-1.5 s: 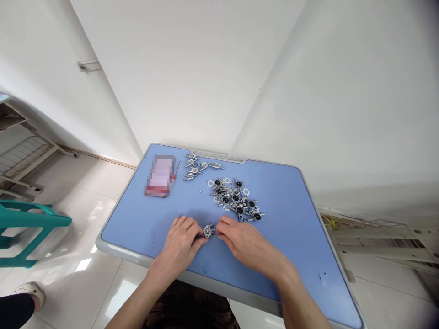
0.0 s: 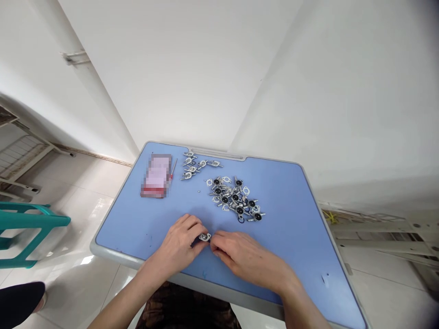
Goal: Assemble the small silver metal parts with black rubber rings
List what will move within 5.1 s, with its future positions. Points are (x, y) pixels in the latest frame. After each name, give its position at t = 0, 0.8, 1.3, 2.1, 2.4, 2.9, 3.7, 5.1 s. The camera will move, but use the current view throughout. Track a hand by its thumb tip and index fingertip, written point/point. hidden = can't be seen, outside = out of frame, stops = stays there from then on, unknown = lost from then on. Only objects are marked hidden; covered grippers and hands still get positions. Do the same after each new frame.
left hand: (205, 238)/(209, 236) (205, 241)/(206, 241) (204, 241)/(206, 244) (201, 237)/(205, 240) (201, 236)/(205, 239) stops
right hand: (218, 246)/(219, 257) (218, 247)/(221, 258) (219, 231)/(217, 240) (218, 230)/(217, 239) (212, 229)/(212, 237) (210, 230)/(210, 237) (209, 230)/(210, 233) (213, 227)/(206, 226)

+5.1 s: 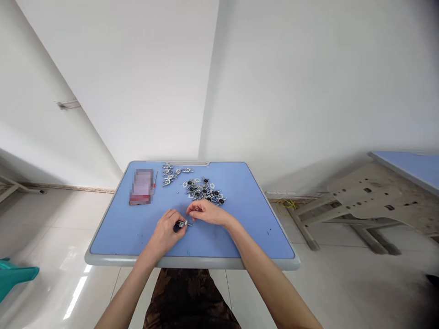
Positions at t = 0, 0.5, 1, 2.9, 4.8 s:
small thin screwdriver: (192, 218) (259, 269) hidden hidden hidden
right hand: (192, 215)/(187, 216) (261, 243)/(258, 243) (249, 304)/(246, 306) unknown

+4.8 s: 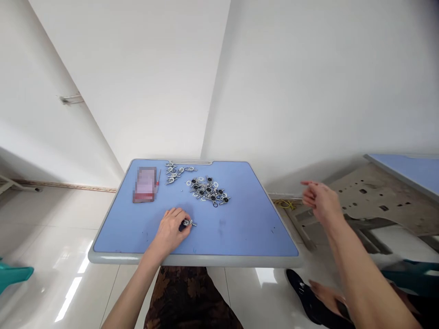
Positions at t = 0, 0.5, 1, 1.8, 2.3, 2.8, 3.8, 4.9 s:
small thin screwdriver: hidden (205, 201) (196, 206) (194, 207) (193, 209) hidden hidden hidden
right hand: (307, 185)/(298, 182) (200, 183)/(201, 195) (196, 196)/(194, 205) (194, 200)/(193, 209) (190, 204)/(189, 207) (186, 208)/(178, 204) unknown

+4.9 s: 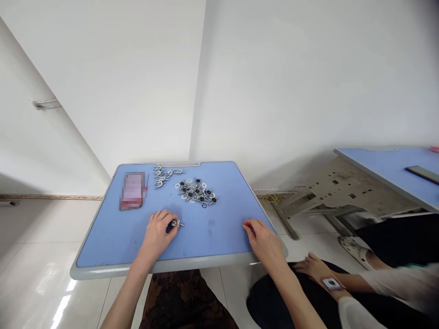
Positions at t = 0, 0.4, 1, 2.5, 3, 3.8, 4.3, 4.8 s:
small thin screwdriver: hidden hidden hidden (195, 202) (187, 202) (182, 212) stops
right hand: (246, 224)/(244, 225) (224, 205)/(221, 206) (265, 216)/(265, 215) (190, 190)/(185, 196) (187, 197)/(183, 201) (182, 203)/(182, 203) (181, 207)/(180, 208) (182, 204)/(171, 197)

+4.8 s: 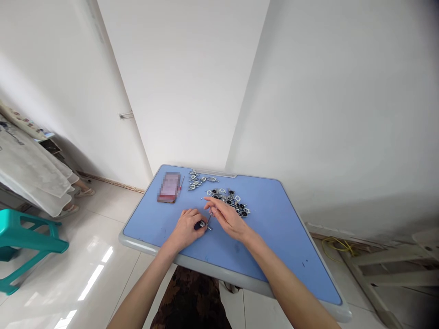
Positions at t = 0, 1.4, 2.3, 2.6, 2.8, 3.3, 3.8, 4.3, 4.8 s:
right hand: (213, 209)/(203, 200) (207, 209)/(207, 208) stops

